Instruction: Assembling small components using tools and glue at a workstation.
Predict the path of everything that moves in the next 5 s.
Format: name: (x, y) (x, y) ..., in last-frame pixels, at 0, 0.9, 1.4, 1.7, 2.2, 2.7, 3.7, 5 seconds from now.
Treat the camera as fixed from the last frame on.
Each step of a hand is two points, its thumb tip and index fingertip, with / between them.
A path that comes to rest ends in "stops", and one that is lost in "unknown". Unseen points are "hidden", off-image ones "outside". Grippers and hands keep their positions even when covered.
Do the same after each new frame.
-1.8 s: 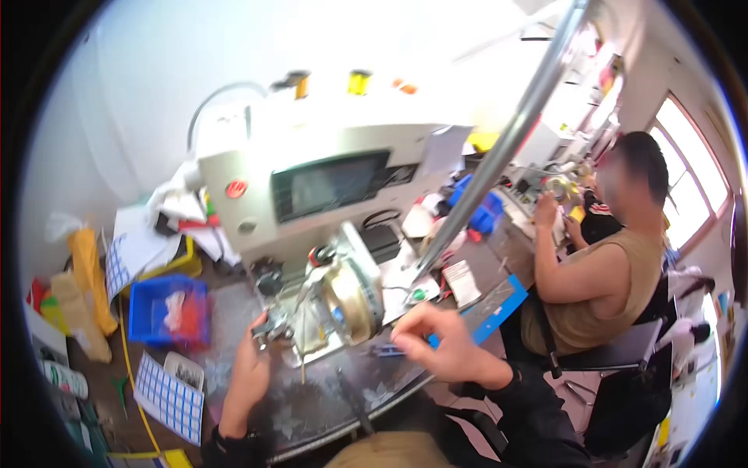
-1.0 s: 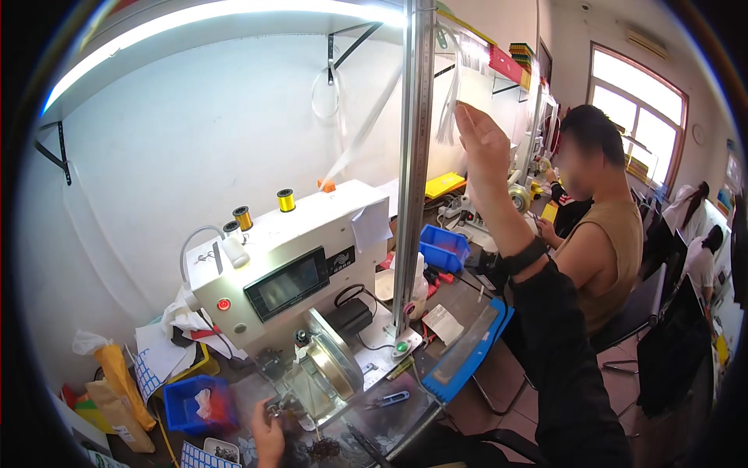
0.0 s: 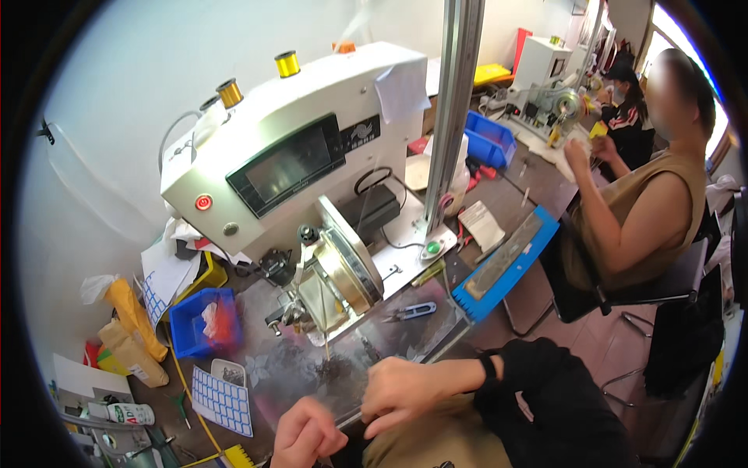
small fishing hook with thin line: hidden hidden (345, 327) (332, 339) (286, 296) hidden hidden hidden
left hand: (319, 416)/(326, 430) (265, 382)/(270, 384) (338, 334)/(340, 333) (322, 339)/(325, 337) (284, 318)/(282, 302) (322, 308)/(313, 285) (305, 291)/(305, 278) (265, 340)/(266, 332)
right hand: (373, 429)/(380, 414) (432, 336)/(445, 327) (348, 365)/(334, 318) (360, 335)/(355, 329) (401, 231)/(399, 234) (359, 265)/(351, 267) (357, 268)/(344, 266) (396, 241)/(407, 250)

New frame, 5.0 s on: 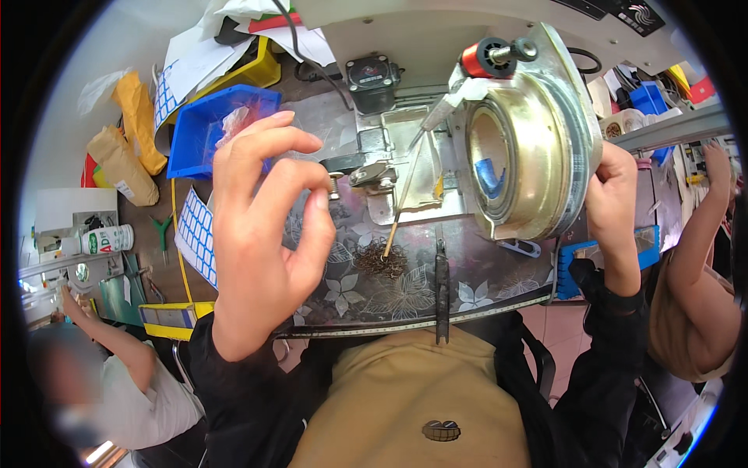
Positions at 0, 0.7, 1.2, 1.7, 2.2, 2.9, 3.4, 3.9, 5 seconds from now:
metal clamp with black lever and spring screw: (360, 171) (362, 169) (343, 171) (341, 171) (344, 171) (365, 167) stops
left hand: (306, 198)/(314, 187) (327, 189)/(326, 178) (303, 195)/(308, 186) (303, 195)/(306, 185) (311, 199)/(311, 190) (307, 181)/(313, 162) (354, 167)/(384, 158) (362, 163)/(374, 160) (338, 141)/(348, 144)
right hand: (567, 155)/(572, 176) (555, 168)/(556, 164) (647, 156)/(648, 185) (621, 170)/(623, 185) (619, 255)/(616, 281) (484, 345)/(511, 336) (437, 342)/(463, 333) (427, 342)/(448, 334) (421, 347)/(447, 335)

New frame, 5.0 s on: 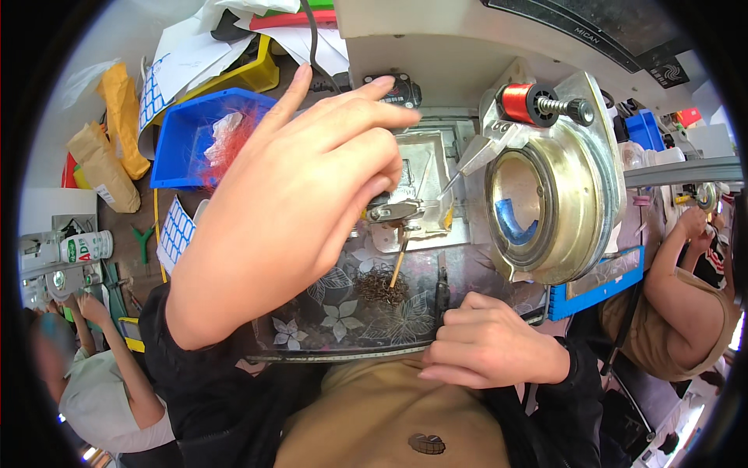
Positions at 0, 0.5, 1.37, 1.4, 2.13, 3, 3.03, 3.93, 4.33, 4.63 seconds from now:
thin wooden stick: (400, 257) (400, 257) (400, 257) (400, 257) (400, 257) (400, 257) (400, 257) (400, 257) (406, 242) (408, 236)
left hand: (359, 168)/(370, 173) (374, 193)/(377, 182) (365, 199)/(380, 200) (365, 203)/(381, 203) (397, 299)/(418, 288) (410, 176)/(431, 167) (411, 176)/(430, 167) (383, 311)/(409, 310) (391, 306)/(407, 303) (389, 304)/(405, 301)
right hand: (425, 373)/(450, 360) (421, 374)/(444, 360) (423, 373)/(442, 358) (423, 373)/(442, 358) (435, 245)/(422, 256) (429, 161)/(416, 157) (429, 160)/(416, 159) (419, 294)/(405, 252) (415, 290)/(396, 268) (423, 283)/(405, 259)

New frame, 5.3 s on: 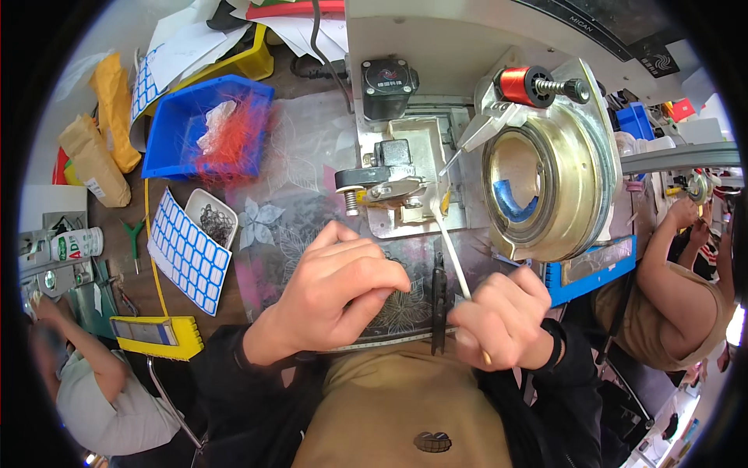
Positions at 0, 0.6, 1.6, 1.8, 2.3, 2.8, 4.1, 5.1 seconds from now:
thin wooden stick: (456, 269) (480, 281) (421, 233) stops
left hand: (383, 279)/(401, 282) (383, 282)/(399, 278) (385, 286)/(399, 283) (384, 283)/(393, 284) (355, 282)/(364, 282) (316, 198)/(327, 192) (339, 223)/(338, 169) (337, 224)/(336, 166)
right hand: (442, 317)/(463, 308) (455, 395)/(486, 362) (485, 291)/(500, 291) (506, 281)/(514, 284) (497, 279)/(506, 282) stops

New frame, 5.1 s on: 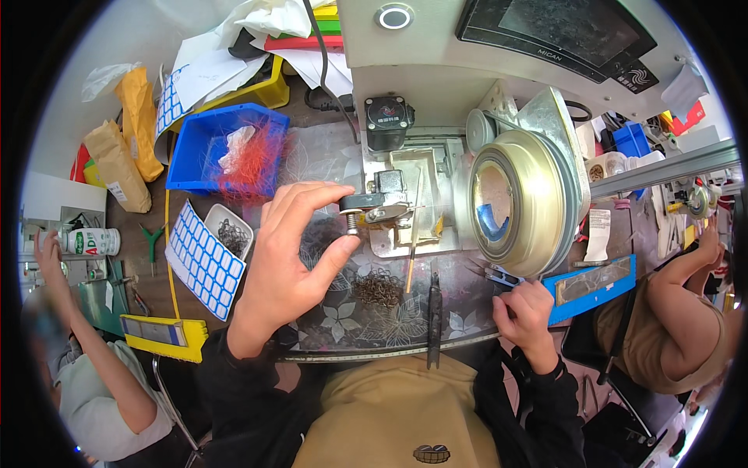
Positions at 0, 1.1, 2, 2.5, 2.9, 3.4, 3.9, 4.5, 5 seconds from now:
blue thread snips: (497, 275) (463, 316) (419, 255) (425, 228) (425, 231) (403, 335) (456, 317) (477, 294) (494, 294)
small fishing hook with thin line: hidden (414, 243) (412, 246) (414, 245) (412, 246) (251, 155) hidden hidden hidden
left hand: (341, 243)/(341, 192) (389, 240)/(401, 238) (389, 245)/(400, 244) (389, 247)/(401, 245) (388, 248)/(399, 246) (252, 153)/(247, 113) (206, 138)/(189, 100) (368, 240)/(359, 176) (378, 226)/(380, 173)
right hand: (495, 299)/(505, 302) (475, 314)/(468, 309) (438, 254)/(413, 285) (445, 228)/(417, 261) (436, 230)/(418, 263) (416, 340)/(402, 353) (462, 305)/(445, 307) (478, 283)/(486, 264) (415, 240)/(421, 226)

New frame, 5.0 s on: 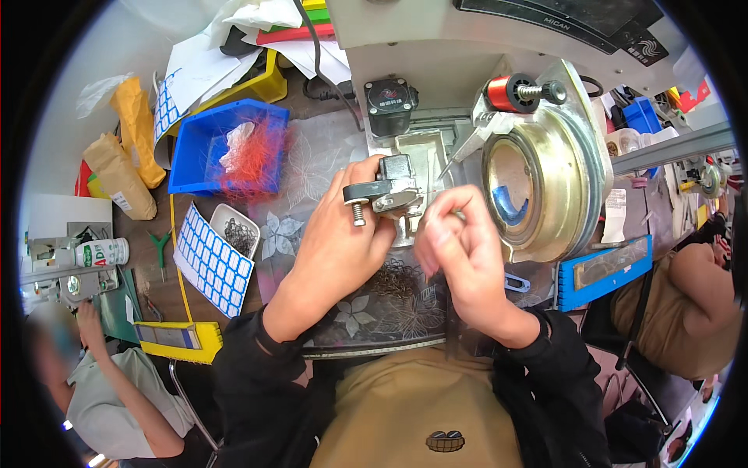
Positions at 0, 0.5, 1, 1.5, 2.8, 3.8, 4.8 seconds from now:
translucent glue bottle with needle tip: hidden hidden hidden hidden hidden (723, 210) (567, 332)
small fishing hook with thin line: hidden (430, 193) (427, 196) (430, 271) (412, 283) (432, 275) (441, 279)
left hand: (386, 215)/(384, 160) (382, 215)/(384, 160) (358, 216)/(374, 171) (351, 238)/(345, 166) (401, 278)/(404, 276) (413, 273)/(417, 271) (417, 274)/(418, 271)
right hand: (425, 228)/(430, 214) (428, 204)/(438, 189) (425, 204)/(440, 194) (425, 277)/(439, 262) (640, 220)/(633, 224) (719, 204)/(718, 192) (546, 390)/(617, 285)

